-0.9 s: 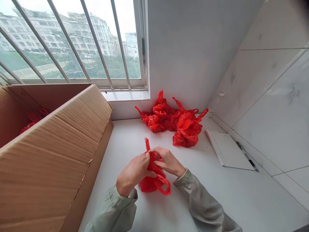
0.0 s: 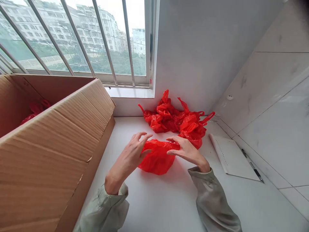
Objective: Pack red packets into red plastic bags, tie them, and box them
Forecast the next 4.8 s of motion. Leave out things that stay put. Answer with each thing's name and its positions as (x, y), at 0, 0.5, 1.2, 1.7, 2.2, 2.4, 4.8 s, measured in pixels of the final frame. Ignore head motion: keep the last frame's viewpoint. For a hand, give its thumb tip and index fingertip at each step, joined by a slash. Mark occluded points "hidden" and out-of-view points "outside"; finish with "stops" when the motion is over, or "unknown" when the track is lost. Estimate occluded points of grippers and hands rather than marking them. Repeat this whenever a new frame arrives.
red plastic bag of packets: (157, 157) (157, 154) (158, 162) (167, 166) (165, 165) (161, 165) (159, 165)
left hand: (148, 149)/(153, 138) (144, 141)/(144, 144) (124, 152)/(123, 167) (164, 184)/(175, 165) (151, 163)/(160, 169) (148, 168)/(146, 176) unknown
right hand: (167, 151)/(166, 141) (177, 140)/(177, 140) (198, 132)/(199, 129) (182, 156)/(176, 162) unknown

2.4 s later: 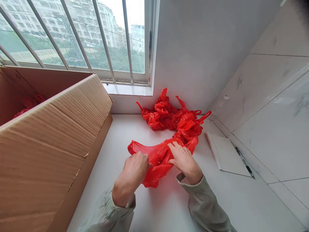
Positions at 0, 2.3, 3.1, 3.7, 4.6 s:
right hand: (173, 158)/(168, 151) (163, 149)/(159, 147) (160, 149)/(157, 147) (162, 142)/(160, 138) (160, 146)/(161, 147)

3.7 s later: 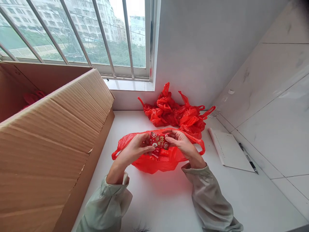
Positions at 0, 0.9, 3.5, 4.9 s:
left hand: (158, 147)/(153, 148) (164, 143)/(160, 145) (150, 150)/(156, 151) (148, 154)/(150, 155)
right hand: (165, 138)/(162, 133) (163, 142)/(163, 143) (164, 148)/(159, 145) unknown

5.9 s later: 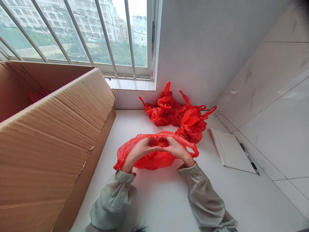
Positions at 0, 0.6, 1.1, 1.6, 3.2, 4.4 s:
left hand: (161, 147)/(158, 149) (161, 141)/(157, 150) (158, 140)/(156, 149) (153, 152)/(151, 153) (160, 140)/(157, 140) (143, 171)/(153, 157)
right hand: (158, 147)/(155, 143) (159, 146)/(163, 144) (161, 143)/(161, 141) (163, 141)/(162, 141) (160, 134)/(161, 139) (165, 146)/(160, 148)

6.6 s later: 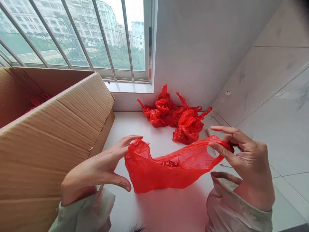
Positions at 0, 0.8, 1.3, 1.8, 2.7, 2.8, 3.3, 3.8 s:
red plastic bag of packets: (167, 171) (179, 207) (171, 204) (173, 203) (171, 185) (168, 180) (168, 169) (165, 165)
left hand: (138, 175)/(146, 145) (189, 193)/(192, 189) (184, 202)/(171, 201) unknown
right hand: (210, 142)/(212, 128) (171, 181)/(166, 187) (169, 171)/(166, 172) (164, 176)/(159, 168) (172, 149)/(162, 151) (167, 146)/(157, 154) (172, 146)/(163, 143) (173, 144)/(168, 143)

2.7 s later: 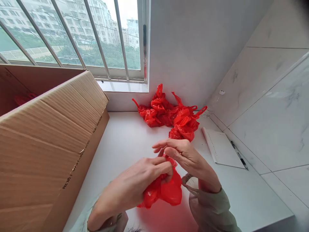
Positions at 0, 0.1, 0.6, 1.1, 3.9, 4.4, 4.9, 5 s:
red plastic bag of packets: (164, 187) (162, 182) (161, 171) (158, 167) hidden hidden hidden hidden
knotted red plastic bag: (181, 133) (181, 133) (181, 133) (181, 133) (181, 133) (181, 133) (169, 137) (164, 137)
left hand: (156, 180)/(161, 186) (155, 169)/(160, 179) (156, 149)/(161, 159) (150, 144)/(148, 149) unknown
right hand: (165, 150)/(155, 152) (160, 147)/(151, 155) (165, 147)/(156, 144) (167, 145)/(162, 144) unknown

